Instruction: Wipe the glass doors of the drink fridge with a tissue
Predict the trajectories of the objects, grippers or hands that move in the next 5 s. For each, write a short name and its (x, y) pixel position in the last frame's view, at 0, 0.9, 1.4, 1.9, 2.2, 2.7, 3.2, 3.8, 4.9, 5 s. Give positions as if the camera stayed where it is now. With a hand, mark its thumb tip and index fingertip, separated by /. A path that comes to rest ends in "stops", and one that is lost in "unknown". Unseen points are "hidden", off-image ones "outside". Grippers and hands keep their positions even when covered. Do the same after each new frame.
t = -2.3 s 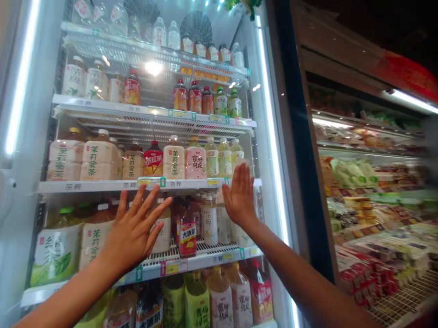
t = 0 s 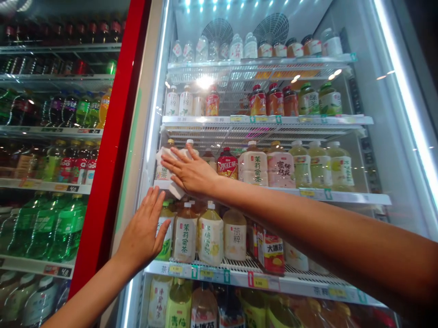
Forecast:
white tissue: (170, 173) (289, 230) (350, 224) (395, 235) (374, 234) (300, 236) (258, 256) outside outside outside
left hand: (168, 219)/(166, 192) (253, 233)/(260, 202) (307, 230)/(315, 196) (328, 230)/(330, 197) (312, 239)/(317, 204) (253, 271)/(253, 239) (228, 287)/(229, 259) outside/(218, 315) outside outside
right hand: (168, 175)/(159, 162) (281, 245)/(283, 211) (329, 236)/(350, 205) (366, 233)/(399, 205) (354, 229)/(395, 204) (274, 249)/(302, 227) (241, 281)/(258, 255) outside outside outside

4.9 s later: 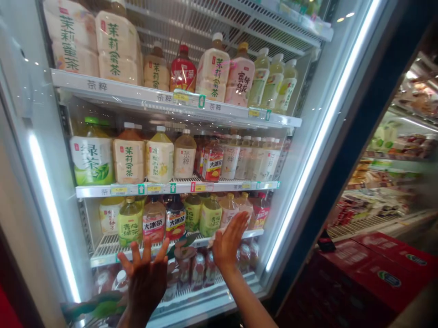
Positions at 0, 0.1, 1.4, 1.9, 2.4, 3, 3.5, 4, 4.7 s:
white tissue: (222, 236) (207, 238) (136, 184) (176, 197) (218, 204) (234, 231) (227, 236) (190, 233) (153, 273)
left hand: (165, 259)/(168, 245) (160, 258)/(161, 242) (121, 249)/(102, 238) (157, 255)/(159, 236) (185, 251)/(185, 236) (204, 246)/(205, 232) (194, 239)/(197, 223) (160, 237)/(157, 220) (127, 254)/(125, 236)
right hand: (216, 235)/(235, 220) (198, 244)/(213, 222) (128, 215)/(119, 170) (165, 225)/(170, 195) (207, 215)/(221, 196) (228, 227)/(244, 213) (222, 237)/(237, 223) (183, 236)/(196, 217) (153, 274)/(157, 256)

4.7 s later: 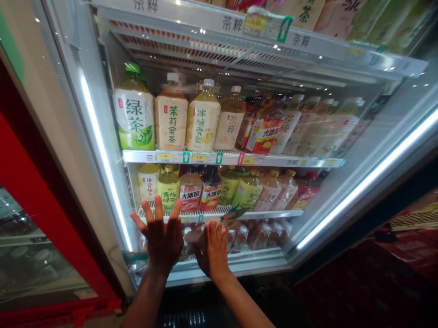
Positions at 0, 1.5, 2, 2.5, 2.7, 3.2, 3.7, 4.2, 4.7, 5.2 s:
white tissue: (200, 237) (253, 236) (266, 234) (240, 223) (229, 223) (207, 236) (199, 231) (212, 224) (233, 215) (281, 187)
left hand: (176, 218)/(179, 201) (231, 231)/(248, 217) (238, 232)/(251, 217) (207, 221)/(213, 205) (199, 220)/(202, 203) (187, 220)/(186, 203) (181, 221)/(176, 205) (182, 218)/(177, 201) (209, 220)/(213, 203) (236, 226)/(243, 210)
right hand: (197, 237)/(206, 223) (246, 236)/(263, 222) (261, 230)/(284, 217) (232, 221)/(253, 205) (223, 220)/(239, 203) (208, 234)/(208, 222) (197, 235)/(196, 221) (206, 230)/(209, 217) (231, 218)/(243, 204) (269, 194)/(297, 177)

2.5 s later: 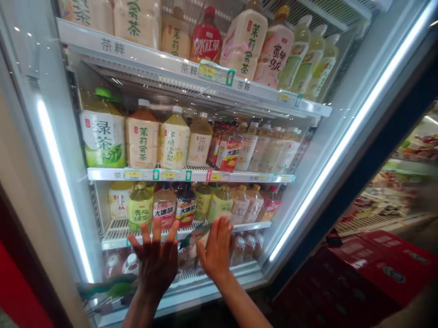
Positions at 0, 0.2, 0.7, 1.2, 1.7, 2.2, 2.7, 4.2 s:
white tissue: (206, 241) (195, 243) (174, 259) (166, 253) (180, 244) (199, 234) (240, 205) (189, 193)
left hand: (174, 242)/(176, 225) (166, 241)/(165, 224) (153, 243)/(149, 225) (146, 245)/(138, 228) (148, 241)/(140, 223) (176, 241)/(176, 223) (202, 245)/(206, 228) (157, 240)/(153, 223)
right hand: (200, 240)/(216, 223) (192, 239)/(204, 222) (176, 256)/(174, 243) (165, 259)/(162, 242) (175, 252)/(175, 238) (199, 237)/(207, 222) (232, 211)/(250, 196) (178, 201)/(197, 178)

